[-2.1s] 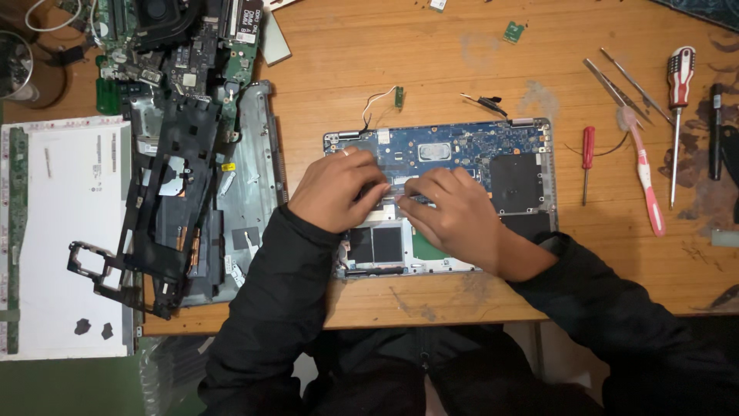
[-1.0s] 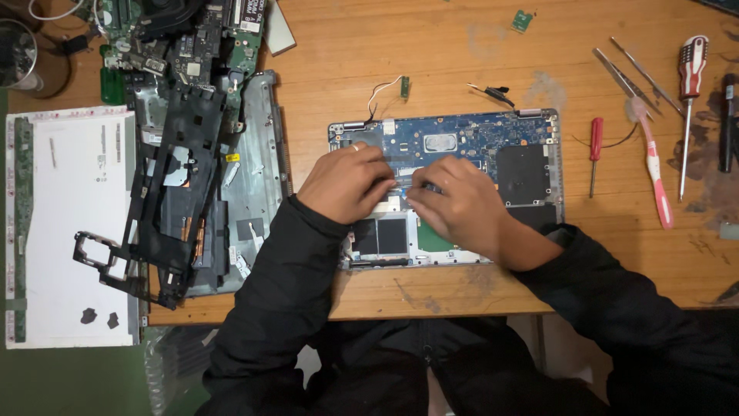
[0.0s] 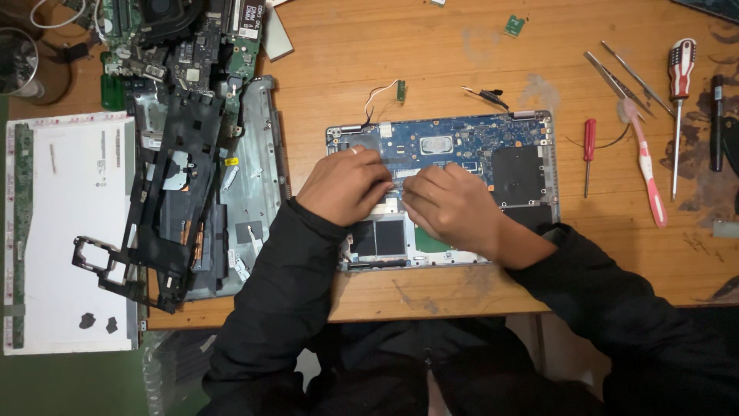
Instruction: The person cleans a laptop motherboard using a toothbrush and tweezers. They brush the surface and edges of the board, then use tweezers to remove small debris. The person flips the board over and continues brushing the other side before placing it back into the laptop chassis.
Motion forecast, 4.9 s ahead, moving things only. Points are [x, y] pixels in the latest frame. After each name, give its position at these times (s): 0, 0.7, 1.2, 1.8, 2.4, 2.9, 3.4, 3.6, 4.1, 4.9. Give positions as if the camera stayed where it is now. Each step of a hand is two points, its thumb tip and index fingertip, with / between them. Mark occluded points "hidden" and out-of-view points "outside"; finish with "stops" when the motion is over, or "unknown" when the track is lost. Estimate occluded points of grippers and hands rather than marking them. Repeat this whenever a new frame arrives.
white ribbon cable with blue tab: hidden hidden hidden [424, 204] [425, 200] [423, 203] [425, 199] [421, 205] [425, 202] [461, 198]
small green board with white wires: [401, 90] [401, 90] [401, 90] [401, 90] [401, 90] [401, 90] [401, 90] [401, 90] [414, 108] [405, 99]
left hand: [387, 186]/[383, 180] [386, 189]/[382, 182] [386, 188]/[383, 182] [386, 188]/[382, 182] [386, 189]/[381, 182] [385, 191]/[382, 184] [369, 160]/[366, 154] [341, 128]/[340, 112] [362, 137]/[360, 102] [382, 152]/[383, 141]
right hand: [406, 207]/[406, 195] [405, 208]/[410, 204] [405, 206]/[409, 201] [404, 204]/[410, 193] [408, 203]/[412, 185] [409, 206]/[406, 196] [410, 206]/[407, 196] [413, 206]/[412, 197] [426, 191]/[430, 189] [529, 113]/[510, 107]

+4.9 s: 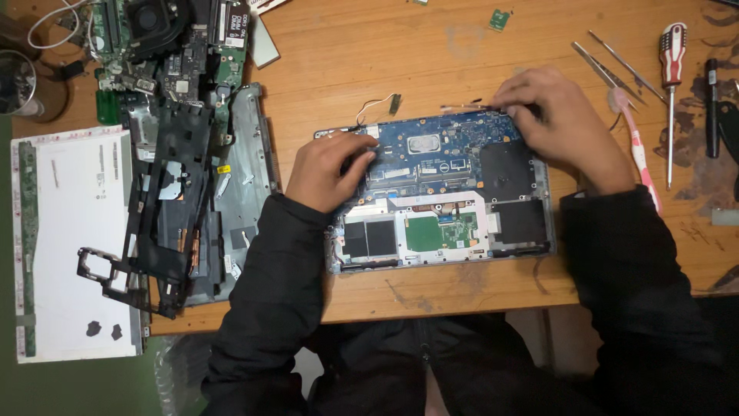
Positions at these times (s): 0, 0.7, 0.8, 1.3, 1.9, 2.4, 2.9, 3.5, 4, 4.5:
left hand: [371, 154]/[372, 143] [415, 139]/[418, 123] [433, 137]/[439, 119] [468, 129]/[473, 120] [463, 127]/[463, 119] [464, 124]/[461, 118] [465, 121]/[458, 120] stops
right hand: [517, 110]/[498, 104] [527, 123]/[494, 118] [526, 121]/[495, 115] [531, 107]/[507, 97] [492, 125]/[483, 115] [487, 130]/[481, 116] [501, 144]/[476, 124] [506, 134]/[480, 116] [480, 129]/[477, 119] [497, 138]/[478, 126]

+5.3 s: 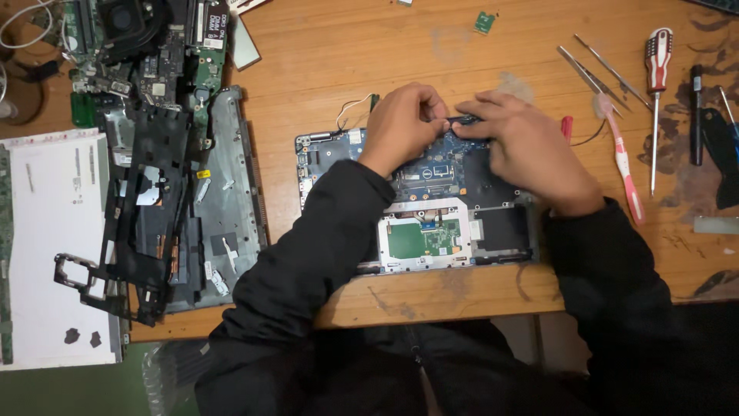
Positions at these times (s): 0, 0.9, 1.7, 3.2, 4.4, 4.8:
black display cable with connector: [460, 119] [463, 123] [447, 126] [437, 127] [430, 124] [430, 125]
left hand: [448, 126]/[437, 118] [440, 134]/[428, 127] [404, 123]/[387, 125] [429, 159]/[423, 135] stops
right hand: [496, 138]/[458, 129] [487, 122]/[476, 112] [449, 131]/[461, 120] [443, 135]/[442, 129] [441, 135]/[436, 126] [441, 138]/[434, 126]

